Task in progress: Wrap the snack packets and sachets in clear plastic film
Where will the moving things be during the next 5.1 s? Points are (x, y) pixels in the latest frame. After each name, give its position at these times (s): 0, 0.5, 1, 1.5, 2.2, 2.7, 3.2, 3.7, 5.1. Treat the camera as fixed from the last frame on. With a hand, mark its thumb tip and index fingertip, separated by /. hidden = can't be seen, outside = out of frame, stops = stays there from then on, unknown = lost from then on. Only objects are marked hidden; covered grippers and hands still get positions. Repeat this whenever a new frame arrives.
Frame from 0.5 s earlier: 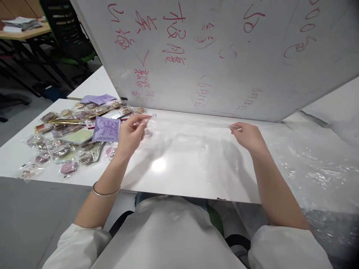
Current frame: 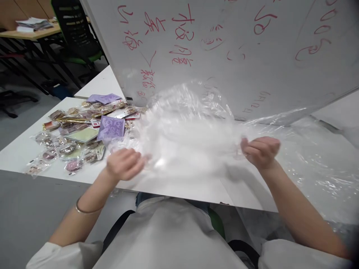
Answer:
clear plastic film sheet: (191, 131) (189, 160) (190, 161) (190, 152) stops
purple sachet: (112, 128) (112, 128) (112, 128) (112, 128) (113, 125) (196, 164) (197, 169) stops
left hand: (144, 158)/(145, 162) (183, 171)/(190, 163) (178, 146)/(173, 133) (143, 139)/(150, 131) (131, 126)/(120, 119) (183, 171)/(192, 169) (137, 141)/(144, 130) (186, 161)/(186, 145) (209, 173)/(209, 164)

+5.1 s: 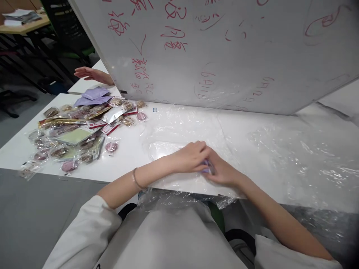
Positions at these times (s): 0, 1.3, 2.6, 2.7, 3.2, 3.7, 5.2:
clear plastic film sheet: (188, 146) (185, 146) (185, 143) (185, 141) (186, 142) (182, 148) (181, 143)
purple sachet: (206, 166) (206, 166) (188, 148) (187, 145) (186, 146) (187, 152) (183, 144)
brown round wrapped snack: hidden (178, 152) (170, 148) (169, 147) (169, 149) (174, 151) (167, 143)
left hand: (206, 167)/(207, 157) (148, 144)/(142, 160) (152, 141)/(152, 145) (153, 140)/(152, 143) (152, 148)/(154, 136) (145, 144)/(146, 151) (157, 153)/(166, 145)

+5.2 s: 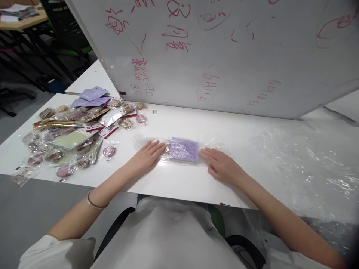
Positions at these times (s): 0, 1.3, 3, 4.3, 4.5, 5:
clear plastic film sheet: (182, 149) (164, 150) (332, 145) (353, 131) stops
purple sachet: (184, 149) (172, 146) (321, 148) (354, 131) stops
clear plastic film sheet: hidden hidden hidden (190, 154) (191, 151) (180, 167)
left hand: (157, 158)/(166, 151) (187, 163)/(188, 160) (184, 151)/(186, 136) (163, 141)/(152, 151) (157, 141)/(149, 152) (159, 143)/(149, 152)
right hand: (212, 163)/(202, 156) (182, 150)/(186, 139) (282, 139)/(297, 126) (217, 144)/(224, 129) (228, 133)/(237, 125) (221, 139)/(217, 130)

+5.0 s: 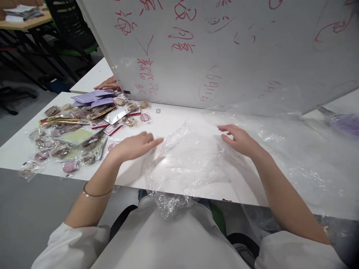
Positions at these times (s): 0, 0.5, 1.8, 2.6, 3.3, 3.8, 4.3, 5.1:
clear plastic film sheet: (185, 161) (179, 149) (188, 156) (177, 156) stops
silver and green sachet: (116, 116) (116, 116) (116, 116) (116, 116) (116, 113) (114, 103) (179, 154) (188, 154)
pink round wrapped snack: (113, 147) (113, 147) (113, 147) (113, 147) (113, 147) (113, 147) (113, 147) (179, 159)
left hand: (163, 139)/(153, 148) (151, 106)/(153, 107) (185, 139)/(184, 126) (181, 151)/(183, 133) (115, 120)/(118, 116) (102, 117)/(105, 119) (170, 170)/(175, 165) (183, 172)/(191, 158)
right hand: (223, 136)/(218, 128) (217, 139)/(220, 138) (226, 149)/(227, 139) (248, 128)/(247, 122) (187, 159)/(189, 139) (192, 154)/(190, 137) (185, 167)/(178, 151) (196, 169)/(194, 145)

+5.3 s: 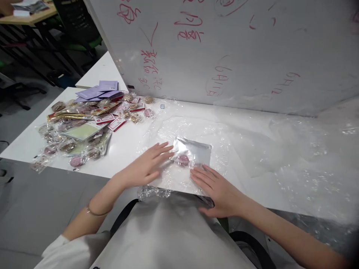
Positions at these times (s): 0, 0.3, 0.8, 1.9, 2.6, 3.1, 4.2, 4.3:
clear plastic film sheet: (185, 153) (184, 155) (186, 153) (184, 150) (180, 147) (179, 147) (167, 145) (169, 145)
silver and green sachet: (193, 152) (193, 152) (196, 161) (187, 152) (187, 148) (185, 149) (178, 146) (178, 146)
pink round wrapped snack: (183, 160) (183, 160) (192, 165) hidden (180, 149) hidden (180, 152) (180, 151)
left hand: (165, 172)/(178, 157) (146, 188)/(160, 174) (154, 152)/(153, 148) (153, 144)/(153, 144) (141, 142)/(145, 145) (177, 156)/(180, 139) (151, 147)/(153, 153) (152, 145)/(154, 147)
right hand: (201, 202)/(190, 177) (211, 181)/(206, 183) (213, 151)/(217, 156) (209, 146)/(208, 150) (214, 144)/(210, 148) (207, 155)/(213, 146) (182, 148)/(187, 136) (184, 147)/(186, 140)

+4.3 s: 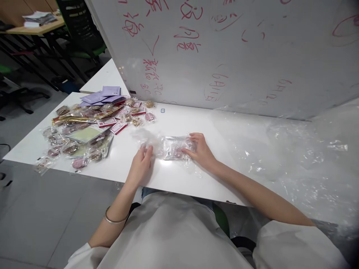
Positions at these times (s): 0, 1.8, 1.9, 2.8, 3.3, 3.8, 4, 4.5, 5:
clear plastic film sheet: hidden (275, 154) (271, 151) (190, 142) (192, 149) (194, 152) (189, 143) stops
red and white sachet: (118, 127) (118, 127) (118, 127) (118, 127) (118, 127) (129, 136) (142, 142) (194, 163) (194, 163)
left hand: (153, 147)/(154, 149) (192, 160)/(196, 144) (192, 161)/(196, 147) (172, 157)/(173, 144) (120, 131)/(119, 124) (131, 137)/(125, 136) (148, 147)/(146, 140) (185, 157)/(188, 147) (131, 120)/(124, 119)
right hand: (183, 150)/(186, 143) (320, 120)/(341, 117) (278, 130)/(293, 121) (191, 167)/(181, 159) (182, 157)/(194, 141) (183, 143)/(194, 137) (196, 158)/(194, 143) (206, 142)/(199, 135) (206, 145)/(197, 137)

